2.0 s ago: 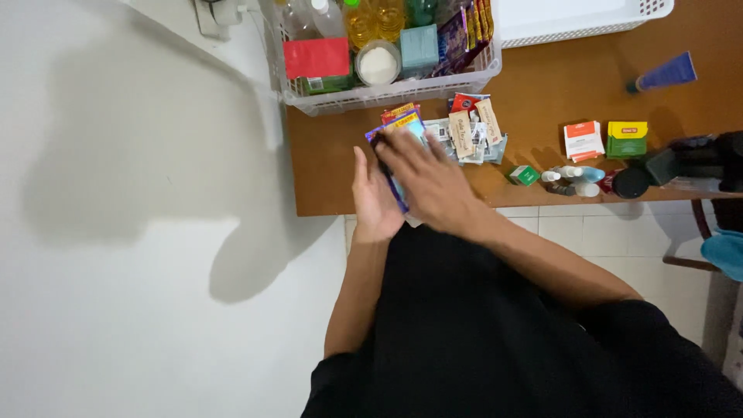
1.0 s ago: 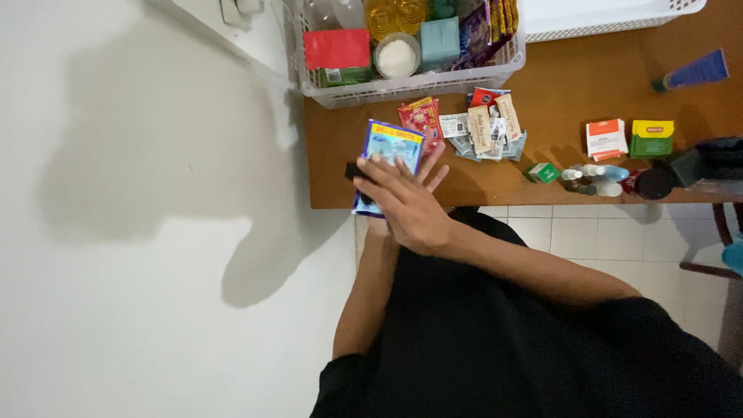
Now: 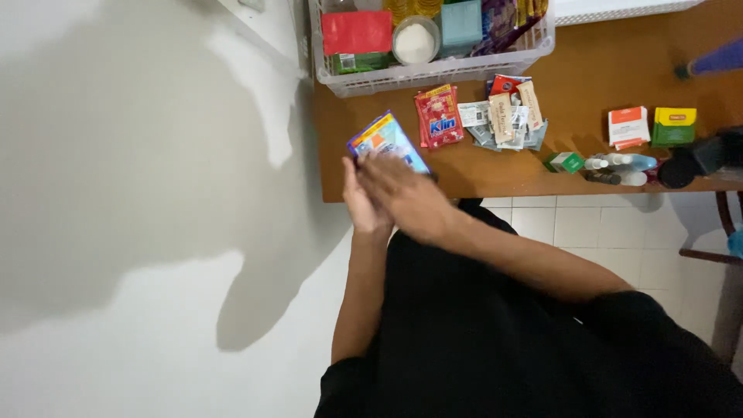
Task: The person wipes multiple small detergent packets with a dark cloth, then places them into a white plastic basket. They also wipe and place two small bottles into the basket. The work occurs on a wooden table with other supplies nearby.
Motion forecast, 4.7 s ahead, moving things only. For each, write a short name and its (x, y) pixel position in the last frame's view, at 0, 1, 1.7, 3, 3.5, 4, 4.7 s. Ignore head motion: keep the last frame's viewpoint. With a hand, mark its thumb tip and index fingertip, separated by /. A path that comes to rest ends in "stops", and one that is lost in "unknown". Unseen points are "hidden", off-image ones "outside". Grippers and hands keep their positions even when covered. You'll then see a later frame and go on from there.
blue detergent packet: (389, 149) (375, 139) outside (506, 2) stops
red detergent packet with yellow strip: (439, 116) (439, 116) (439, 116) (443, 102) (389, 144) (355, 168) (397, 162)
dark cloth: (377, 172) (410, 151) (416, 151) (416, 151) (416, 151) (405, 146) (402, 131)
left hand: (345, 160)/(374, 146) (354, 129)/(362, 124) outside (446, 122)/(435, 116) (368, 131)/(382, 125) (326, 157)/(339, 146) (368, 147)/(401, 125)
right hand: (387, 199)/(362, 174) (413, 125)/(411, 116) outside (458, 103)/(464, 103) (410, 134)/(410, 132) (411, 152)/(403, 132) (415, 157)/(402, 121)

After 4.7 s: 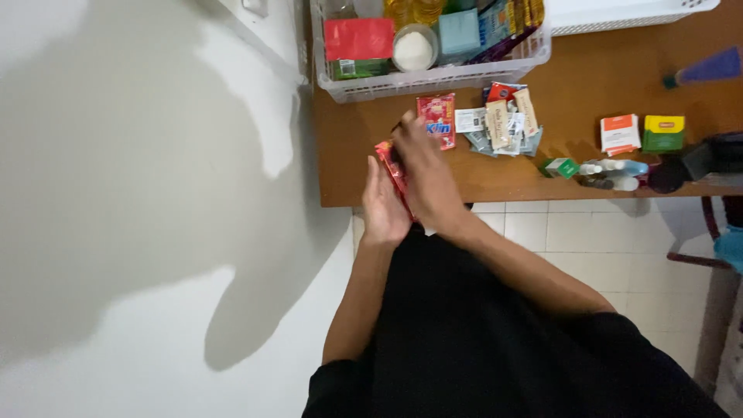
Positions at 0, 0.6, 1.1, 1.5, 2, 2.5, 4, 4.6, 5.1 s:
red detergent packet with yellow strip: (392, 172) (431, 177) (424, 175) (412, 205) (399, 168) (403, 160) (483, 95) (504, 18) (493, 23)
dark cloth: (398, 142) (447, 140) (459, 145) (400, 159) (401, 192) hidden (421, 173) stops
left hand: (364, 157)/(397, 136) (415, 162)/(446, 139) (403, 164)/(417, 149) (425, 164)/(457, 139) (394, 162)/(429, 135) (402, 159)/(413, 139) (486, 56)/(482, 53) outside (484, 8)/(486, 2)
right hand: (410, 168)/(398, 132) (456, 177)/(445, 138) (483, 171)/(466, 135) (481, 180)/(491, 146) (442, 212)/(425, 186) (444, 176)/(435, 137) (532, 57)/(535, 52) outside outside

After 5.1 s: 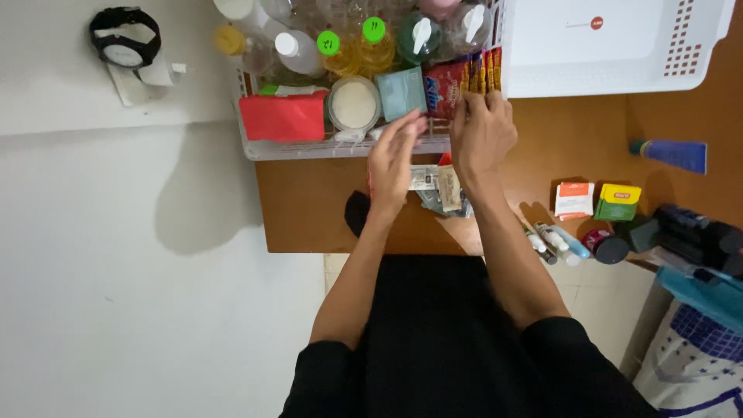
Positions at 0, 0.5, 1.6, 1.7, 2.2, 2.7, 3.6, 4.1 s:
red Klin detergent packet: (384, 180) (384, 180) (362, 183) (336, 186) (277, 244) (292, 292) (367, 321) (355, 363)
dark cloth: (358, 212) (358, 212) (358, 212) (358, 212) (368, 230) (340, 243) (415, 236) (371, 253)
left hand: (412, 129)/(418, 112) (374, 183)/(379, 171) (357, 193)/(359, 194) (332, 203)/(332, 206) (267, 239)/(275, 236) (259, 296)/(303, 267) (333, 317)/(358, 284) (341, 343)/(389, 298)
right hand: (463, 98)/(469, 100) (437, 135)/(445, 126) (386, 219)/(390, 204) (369, 237)/(374, 221) (350, 256)/(345, 237) (302, 310)/(286, 292) (401, 320)/(400, 290) (354, 348)/(331, 342)

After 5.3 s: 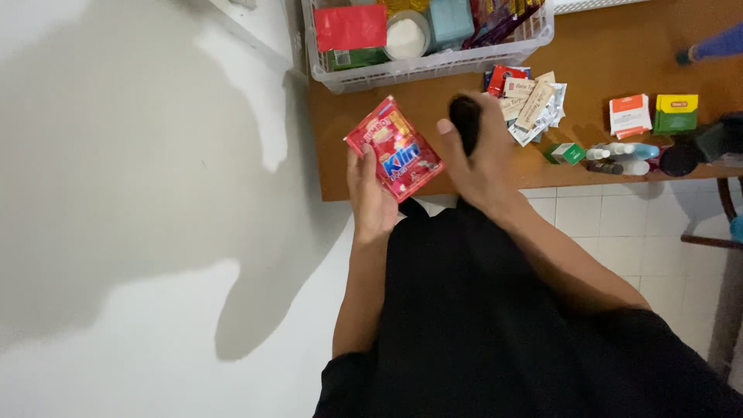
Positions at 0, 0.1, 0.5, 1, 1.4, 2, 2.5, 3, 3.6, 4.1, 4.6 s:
red Klin detergent packet: (395, 149) (381, 151) (353, 150) (398, 135) (495, 91) (517, 12) (497, 19) (498, 15) (499, 21) stops
dark cloth: (466, 122) (448, 130) (395, 156) (435, 147) (450, 160) (450, 160) (450, 160) (450, 160) (450, 160) (454, 152) (466, 151)
left hand: (365, 147)/(373, 128) (359, 149)/(373, 125) (329, 150)/(331, 132) (386, 113)/(395, 111) (508, 27)/(505, 27) outside outside outside (453, 79)/(451, 74) (446, 142)/(444, 132) (474, 132)/(475, 128)
right hand: (429, 135)/(439, 113) (401, 148)/(400, 113) (390, 179)/(369, 145) (443, 130)/(448, 107) (535, 29)/(537, 18) outside outside outside (478, 107)/(481, 92) (453, 154)/(453, 142) (483, 144)/(483, 134)

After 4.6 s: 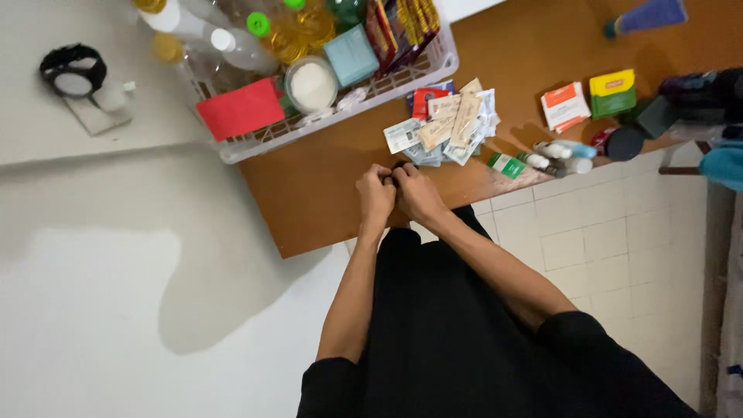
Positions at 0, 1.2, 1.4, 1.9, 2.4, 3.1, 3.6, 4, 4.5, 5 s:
dark cloth: (397, 174) (461, 119) stops
white plastic basket: (470, 7) outside outside (530, 66) (338, 203) (336, 175) (337, 169) (338, 167) (337, 170) (342, 171)
left hand: (388, 174)/(388, 169) (511, 10)/(506, 15) (533, 1)/outside (455, 164)/(457, 154) (331, 277)/(325, 265) (320, 245)/(320, 235) (320, 239)/(321, 231) (319, 237)/(320, 229) (316, 243)/(320, 235) (395, 229)/(399, 224)
right hand: (398, 185)/(396, 175) outside outside (575, 144)/(565, 138) (383, 251)/(381, 248) (372, 235)/(371, 232) (372, 229)/(371, 225) (372, 230)/(371, 226) (371, 233)/(369, 230) (439, 216)/(440, 209)

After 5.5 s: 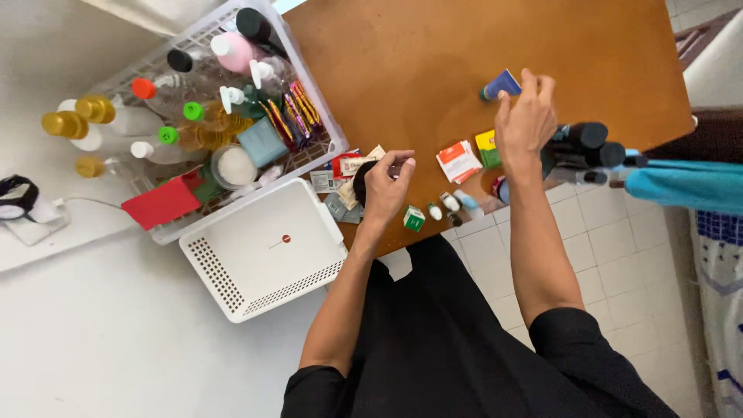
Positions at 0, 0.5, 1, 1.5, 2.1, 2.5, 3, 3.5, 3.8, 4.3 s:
dark cloth: (365, 182) (368, 177) (372, 172) (272, 242) (281, 259) (247, 307) (197, 341) (206, 306) (229, 338) (260, 330)
blue tube with teal cap: (500, 86) (383, 179) (303, 237) (296, 242) (296, 254) (253, 254) (219, 276) (241, 282) (217, 282) (235, 274)
left hand: (409, 161)/(408, 153) (387, 174)/(367, 147) (273, 250)/(281, 248) (217, 270)/(262, 255) (229, 307)/(258, 288) (188, 324)/(207, 295) (130, 356)/(155, 324) (146, 353)/(176, 328) (135, 351)/(154, 323) (145, 339)/(176, 307)
right hand: (505, 94)/(521, 78) (403, 154)/(397, 145) (360, 193)/(360, 182) (271, 280)/(268, 277) (266, 277)/(257, 262) (219, 340)/(207, 312) (167, 377)/(128, 364) (169, 332)/(163, 310) (194, 369)/(176, 343) (238, 351)/(221, 327)

